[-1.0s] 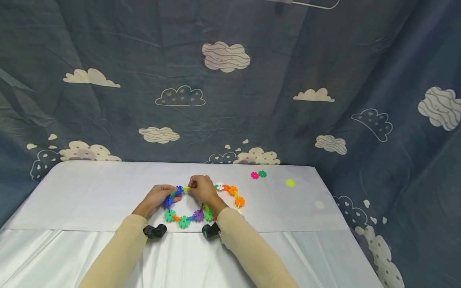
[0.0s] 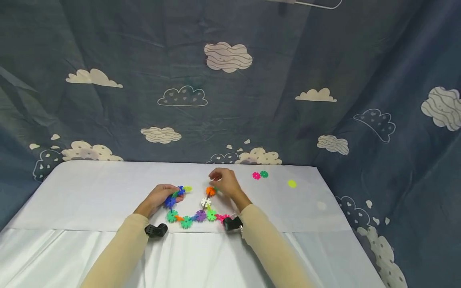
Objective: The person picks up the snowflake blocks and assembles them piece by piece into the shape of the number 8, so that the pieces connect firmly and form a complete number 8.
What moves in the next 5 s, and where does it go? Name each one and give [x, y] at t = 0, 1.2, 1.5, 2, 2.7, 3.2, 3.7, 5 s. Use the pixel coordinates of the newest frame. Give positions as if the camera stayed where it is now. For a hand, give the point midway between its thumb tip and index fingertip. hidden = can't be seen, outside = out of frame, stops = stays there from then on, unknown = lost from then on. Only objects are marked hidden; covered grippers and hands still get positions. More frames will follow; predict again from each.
yellow snowflake block: [292, 183] [292, 182] [290, 185] [261, 184] [216, 183] [197, 187] [193, 187] [188, 186]
right hand: [217, 179] [298, 182] [297, 182] [268, 182] [223, 180] [204, 183] [201, 184] [197, 184]

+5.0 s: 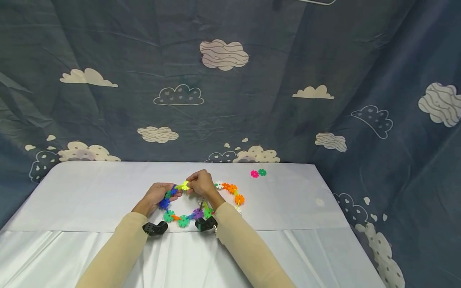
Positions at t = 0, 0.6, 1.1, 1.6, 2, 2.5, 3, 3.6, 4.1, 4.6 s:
pink snowflake block: [254, 174] [254, 174] [254, 174] [254, 175] [252, 177] [221, 179] [189, 190] stops
right hand: [195, 183] [208, 174] [262, 175] [261, 175] [260, 178] [231, 180] [200, 190] [197, 192] [205, 185] [262, 173]

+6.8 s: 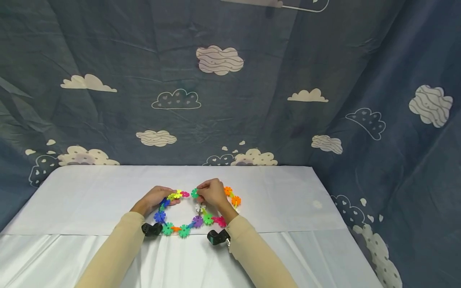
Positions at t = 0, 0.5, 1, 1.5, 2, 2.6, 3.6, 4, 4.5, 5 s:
multicolored snowflake block assembly: [200, 212] [199, 212] [199, 212] [199, 212] [199, 212] [199, 211] [200, 210] [199, 209] [206, 204] [204, 202]
yellow snowflake block: [171, 196] [171, 196] [171, 196] [171, 195] [171, 196] [170, 196] [171, 195] [171, 195] [179, 212] [187, 221]
yellow snowflake block: [178, 194] [178, 194] [177, 194] [177, 194] [177, 193] [177, 193] [178, 193] [178, 193] [181, 205] [186, 212]
pink snowflake block: [185, 194] [185, 194] [184, 193] [185, 194] [184, 193] [184, 193] [184, 193] [184, 193] [186, 199] [189, 206]
left hand: [183, 192] [183, 192] [183, 192] [183, 191] [183, 192] [183, 191] [183, 190] [183, 191] [189, 200] [195, 203]
right hand: [204, 189] [202, 191] [201, 192] [200, 192] [199, 192] [197, 191] [214, 199] [208, 208] [216, 196] [210, 194]

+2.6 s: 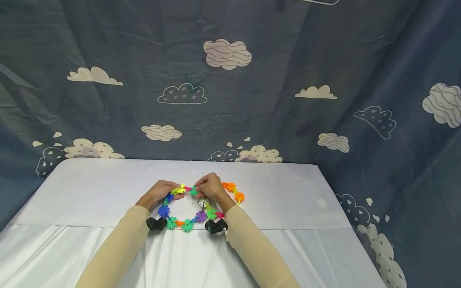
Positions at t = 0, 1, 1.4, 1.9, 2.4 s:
multicolored snowflake block assembly: [203, 207] [204, 205] [203, 205] [210, 200] [208, 198]
yellow snowflake block: [174, 191] [176, 190] [176, 190] [183, 207] [191, 216]
yellow snowflake block: [181, 189] [182, 188] [182, 189] [186, 200] [190, 208]
pink snowflake block: [188, 189] [189, 188] [189, 189] [191, 195] [194, 201]
left hand: [187, 187] [187, 186] [187, 186] [193, 196] [199, 199]
right hand: [202, 187] [219, 195] [212, 204] [220, 192] [214, 190]

